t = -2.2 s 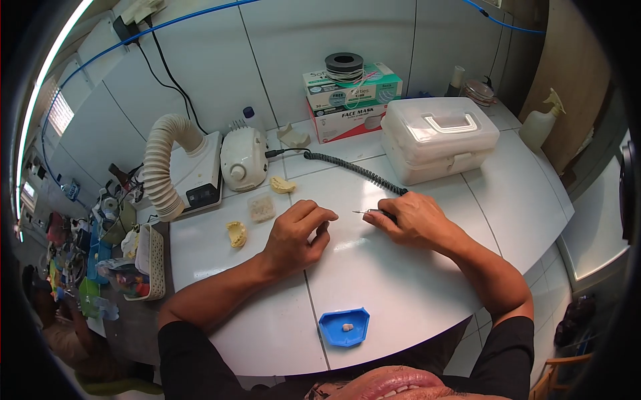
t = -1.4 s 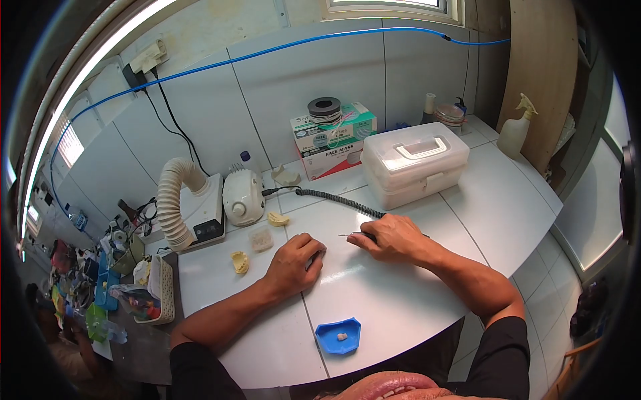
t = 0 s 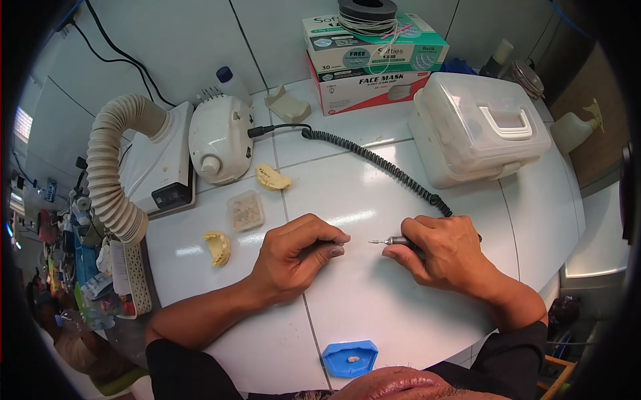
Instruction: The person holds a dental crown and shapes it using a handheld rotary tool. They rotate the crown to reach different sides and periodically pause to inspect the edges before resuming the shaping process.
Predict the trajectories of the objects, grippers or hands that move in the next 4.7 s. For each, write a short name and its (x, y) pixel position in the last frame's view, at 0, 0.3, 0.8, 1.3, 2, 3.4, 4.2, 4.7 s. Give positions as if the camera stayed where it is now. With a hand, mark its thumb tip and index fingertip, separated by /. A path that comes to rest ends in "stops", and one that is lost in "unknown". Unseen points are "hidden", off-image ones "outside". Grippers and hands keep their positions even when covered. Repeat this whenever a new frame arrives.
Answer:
small dental crown: (340, 245) (339, 238) (338, 236) (337, 236) (343, 244) (349, 257) (352, 255) (341, 240)
handheld rotary tool with coiled cord: (403, 241) (404, 243) (403, 241) (403, 241) (393, 250) (382, 255) (383, 253) (397, 246)
left hand: (334, 249)/(342, 239) (334, 246)/(337, 235) (338, 247)/(336, 231) (336, 243)/(337, 230) (338, 253)/(335, 243) (342, 264)/(343, 256) (349, 265)/(347, 256) (339, 251)/(340, 236)
right hand: (384, 251)/(416, 244) (387, 254)/(417, 245) (386, 253)/(416, 247) (386, 254)/(415, 244) (377, 264)/(408, 255) (367, 270)/(399, 256) (367, 269)/(398, 255) (376, 261)/(406, 253)

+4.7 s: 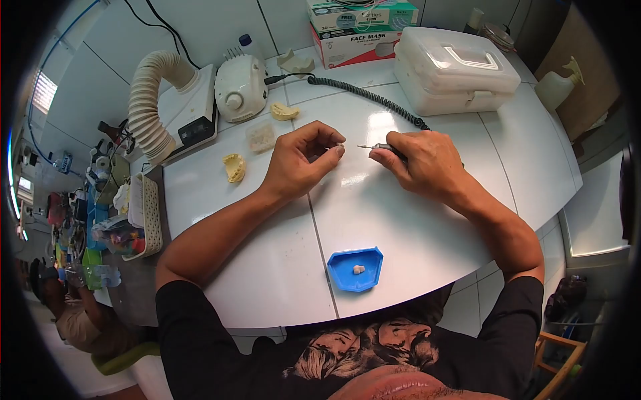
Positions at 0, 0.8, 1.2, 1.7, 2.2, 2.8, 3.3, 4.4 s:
small dental crown: (340, 145) (340, 140) (343, 141) (342, 142) (344, 150) (349, 157) stops
handheld rotary tool with coiled cord: (388, 148) (397, 137) (396, 139) (395, 139) (396, 140) (385, 158) stops
left hand: (339, 154)/(340, 143) (338, 147)/(340, 137) (339, 150)/(342, 139) (338, 153)/(340, 140) (343, 157)/(342, 149) (345, 165)/(342, 155) (351, 167)/(344, 159) (351, 167)/(346, 161)
right hand: (371, 157)/(398, 160) (382, 141)/(406, 148) (382, 144)/(407, 150) (381, 144)/(409, 149) (382, 146)/(410, 149) (371, 168)/(398, 161) stops

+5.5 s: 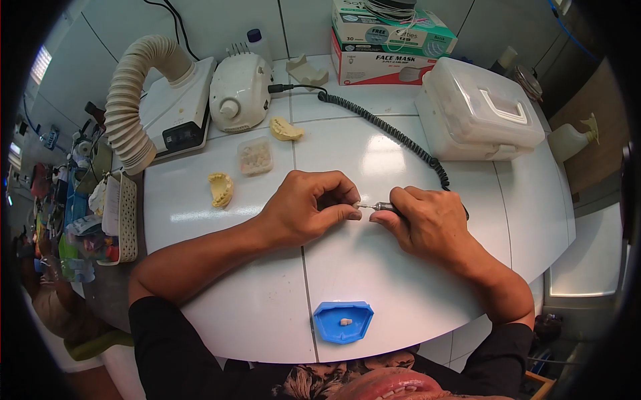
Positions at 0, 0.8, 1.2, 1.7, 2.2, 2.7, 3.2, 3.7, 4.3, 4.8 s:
small dental crown: (357, 206) (356, 198) (358, 202) (358, 202) (357, 206) (358, 207) (357, 207) (341, 192) (322, 193) (333, 204)
handheld rotary tool with coiled cord: (390, 207) (394, 203) (392, 203) (390, 206) (391, 208) (391, 209) (390, 209) (397, 210) (401, 221) (397, 229)
left hand: (353, 213)/(350, 204) (353, 209)/(350, 196) (354, 211)/(353, 200) (351, 209)/(354, 195) (353, 215)/(358, 202) (351, 217)/(356, 205) (346, 213)/(356, 206) (345, 200)/(338, 195) (320, 193)/(319, 189) (326, 207)/(326, 199)
right hand: (372, 219)/(404, 214) (378, 214)/(409, 211) (375, 214)/(405, 211) (375, 218)/(406, 212) (375, 221)/(408, 215) (376, 220)/(406, 215) (377, 221)/(406, 214) (379, 221)/(404, 214) (382, 235)/(410, 223) (381, 244)/(411, 230)

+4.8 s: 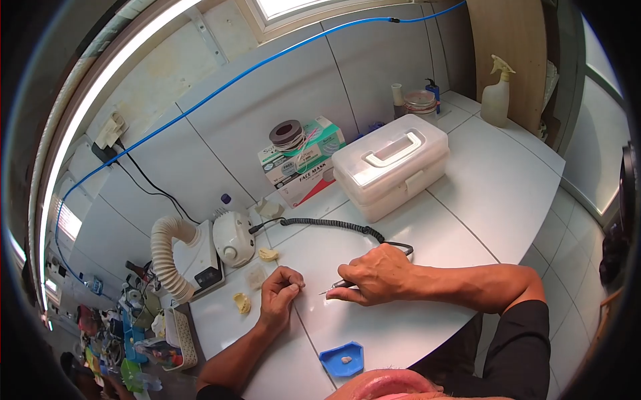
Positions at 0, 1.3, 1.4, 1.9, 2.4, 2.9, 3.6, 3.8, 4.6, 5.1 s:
small dental crown: (301, 286) (321, 287) stops
left hand: (296, 289)/(296, 285) (319, 293)/(316, 285) stops

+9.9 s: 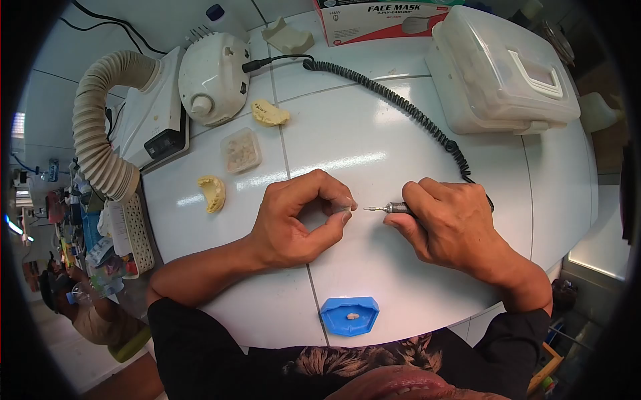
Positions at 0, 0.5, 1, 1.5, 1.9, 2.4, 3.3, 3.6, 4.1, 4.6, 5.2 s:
left hand: (339, 219)/(342, 207) (343, 218)/(341, 209) (344, 213)/(357, 197) (350, 220)/(356, 205) (353, 217)/(359, 202) unknown

